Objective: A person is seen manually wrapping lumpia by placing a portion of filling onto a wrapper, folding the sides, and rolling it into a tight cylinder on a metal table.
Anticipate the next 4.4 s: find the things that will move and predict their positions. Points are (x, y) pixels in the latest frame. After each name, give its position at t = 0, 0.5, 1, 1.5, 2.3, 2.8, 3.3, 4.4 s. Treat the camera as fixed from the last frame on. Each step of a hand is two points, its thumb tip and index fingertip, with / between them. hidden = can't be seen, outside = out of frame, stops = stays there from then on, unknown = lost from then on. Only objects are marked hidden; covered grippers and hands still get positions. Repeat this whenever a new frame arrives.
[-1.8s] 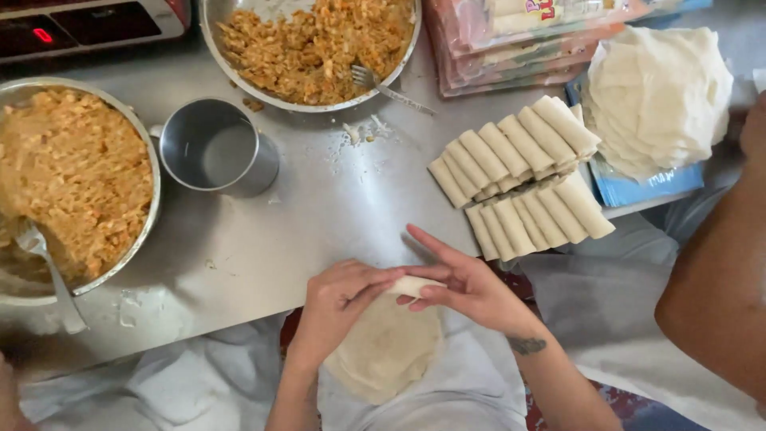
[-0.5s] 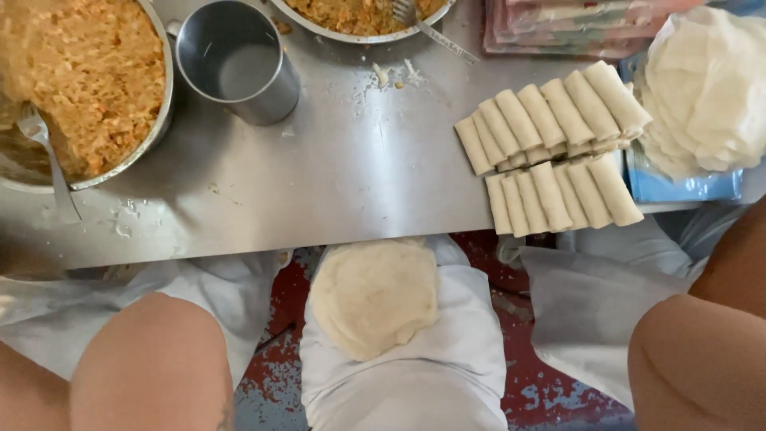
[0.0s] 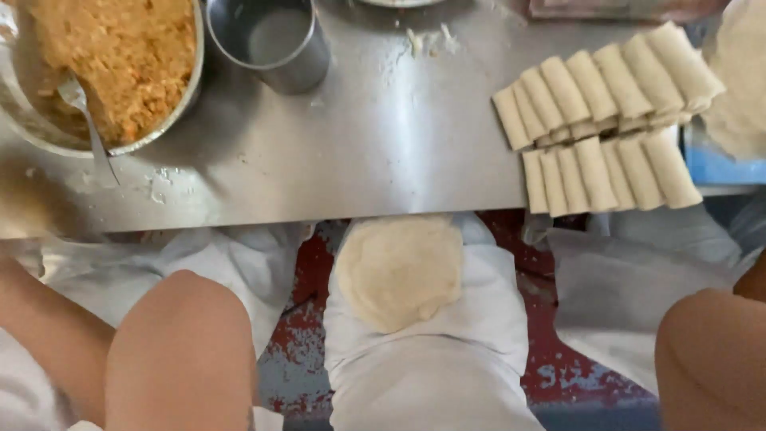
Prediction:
thin lumpia wrapper: (400, 271) (400, 271) (401, 304) (390, 300) (389, 305) (392, 289) (399, 301) (386, 303)

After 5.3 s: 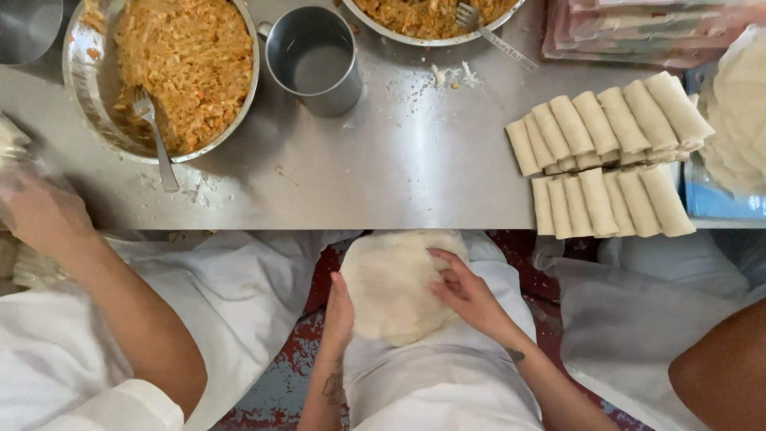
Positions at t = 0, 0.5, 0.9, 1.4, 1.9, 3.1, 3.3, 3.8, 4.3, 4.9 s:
thin lumpia wrapper: (397, 285) (398, 273) (396, 273) (392, 274) (402, 274) (409, 262) (411, 257) (415, 279) (321, 301) (284, 252)
left hand: (346, 270)/(367, 258) (444, 316)/(436, 302) (426, 299)/(426, 292) (427, 297)/(423, 294) (398, 291)/(396, 281) (420, 281)/(417, 261) (419, 274)/(418, 262) (376, 265)/(378, 267) (252, 302)/(259, 290) (311, 283)/(307, 263)
right hand: (439, 288)/(436, 256) (445, 304)/(446, 264) (448, 297)/(449, 270) (445, 303)/(445, 277) (448, 304)/(442, 301) (437, 269)/(442, 252) (433, 276)/(435, 253) (460, 264)/(460, 262) (451, 277)/(451, 269) (400, 317)/(393, 294)

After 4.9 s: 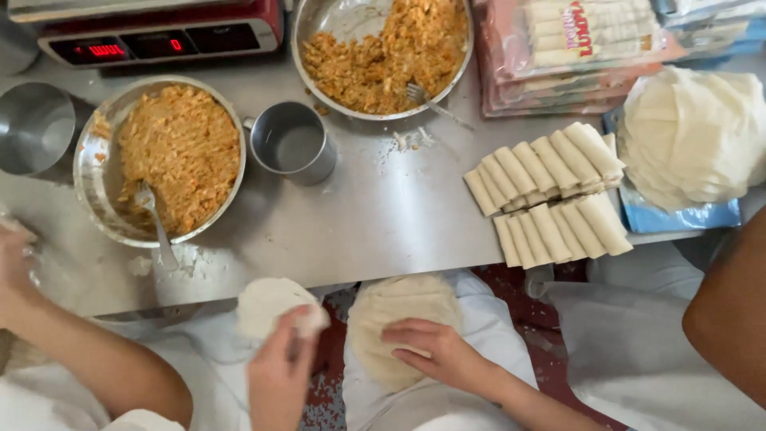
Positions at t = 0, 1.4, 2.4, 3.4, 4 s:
thin lumpia wrapper: (279, 309) (392, 224) (397, 232) stops
metal fork: (436, 107) (436, 107) (428, 92) (422, 103) (431, 251)
left hand: (307, 336)/(301, 316) (401, 234)/(398, 213) (404, 241)/(376, 209) (393, 245)/(377, 216) (386, 268)/(380, 239)
right hand: (393, 358)/(385, 336) (258, 175)/(290, 161) (464, 105)/(455, 105) (433, 107)/(434, 106) (449, 248)/(447, 248)

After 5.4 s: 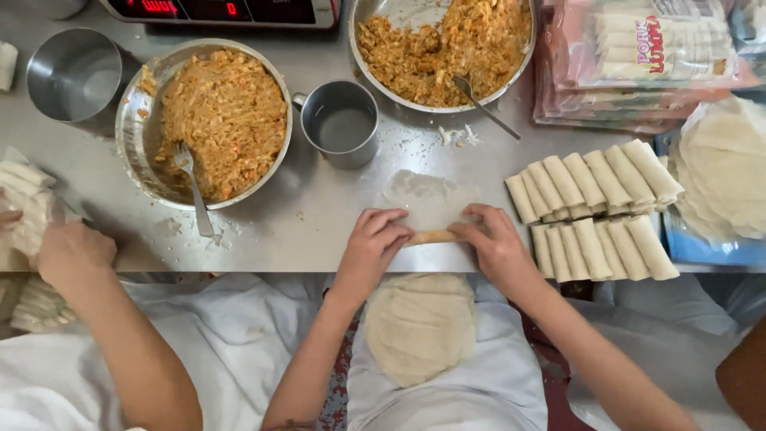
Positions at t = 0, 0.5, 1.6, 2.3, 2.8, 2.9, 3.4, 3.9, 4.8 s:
thin lumpia wrapper: (431, 223) (432, 217) (432, 207) (431, 199) (430, 196) (430, 197) (429, 187) (425, 172) (449, 219)
left hand: (407, 237)/(413, 232) (405, 226)/(394, 205) (448, 246)/(440, 224) (430, 226)/(434, 211) (420, 201)/(428, 188) (424, 212)/(426, 188) (421, 193)/(423, 185) (418, 173)/(420, 166) (433, 227)/(442, 217)
right hand: (471, 231)/(454, 227) (463, 222)/(470, 221) (440, 239)/(437, 231) (437, 225)/(438, 207) (441, 199)/(435, 181) (444, 207)/(437, 186) (451, 189)/(441, 184) (448, 173)/(434, 166) (467, 219)/(457, 200)

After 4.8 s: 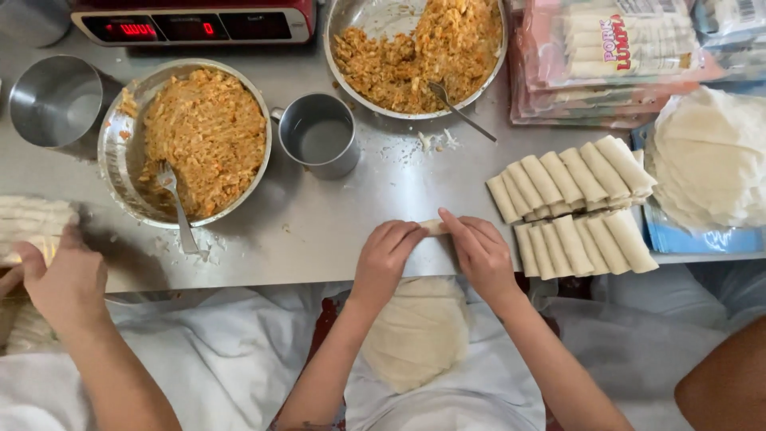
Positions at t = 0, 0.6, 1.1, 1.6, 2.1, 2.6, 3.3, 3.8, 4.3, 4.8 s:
thin lumpia wrapper: (433, 227) (456, 268) (590, 247) stops
thin lumpia wrapper: (414, 334) (414, 334) (410, 317) (442, 317) (431, 263) (425, 238) (424, 243) (420, 233) (427, 240) (427, 240)
metal fork: (458, 111) (458, 111) (458, 111) (458, 111) (458, 111) (458, 111) (458, 111) (458, 111) (451, 99) (477, 75)
left hand: (419, 236)/(428, 226) (435, 259)/(437, 229) (456, 358)/(456, 344) (434, 312)/(427, 280) (399, 253)/(399, 235) (412, 229)/(406, 201) (438, 248)/(418, 216) (433, 278)/(384, 229) (417, 241)/(399, 215) (432, 248)/(401, 214)
right hand: (451, 227)/(440, 209) (474, 269)/(469, 225) (541, 295)/(566, 284) (457, 303)/(463, 301) (469, 252)/(468, 243) (444, 222)/(443, 197) (287, 173)/(318, 157) (418, 221)/(409, 186) (465, 116)/(457, 104) (489, 89)/(485, 90)

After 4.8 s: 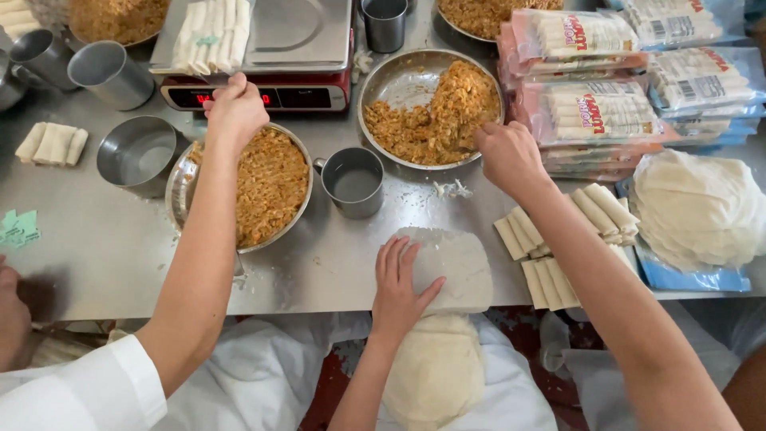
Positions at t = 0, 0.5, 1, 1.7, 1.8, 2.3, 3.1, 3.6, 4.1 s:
metal fork: (479, 135) (480, 139) (468, 151) (487, 251) (461, 291) (455, 295) (472, 185) (474, 164) (469, 166)
left hand: (446, 277)/(418, 246) (448, 278)/(423, 247) (446, 278)/(426, 246) (408, 312)/(398, 271) (394, 311)/(394, 273) (432, 311)/(416, 272) (430, 305)/(420, 270) (438, 295)/(435, 289) (448, 298)/(443, 268)
right hand: (489, 147)/(486, 147) (483, 148)/(485, 150) (477, 156)/(474, 150) (486, 261)/(480, 248) (483, 296)/(473, 293) (466, 293)/(467, 292) (484, 191)/(492, 182) (484, 185)/(478, 182) (448, 292)/(441, 259)

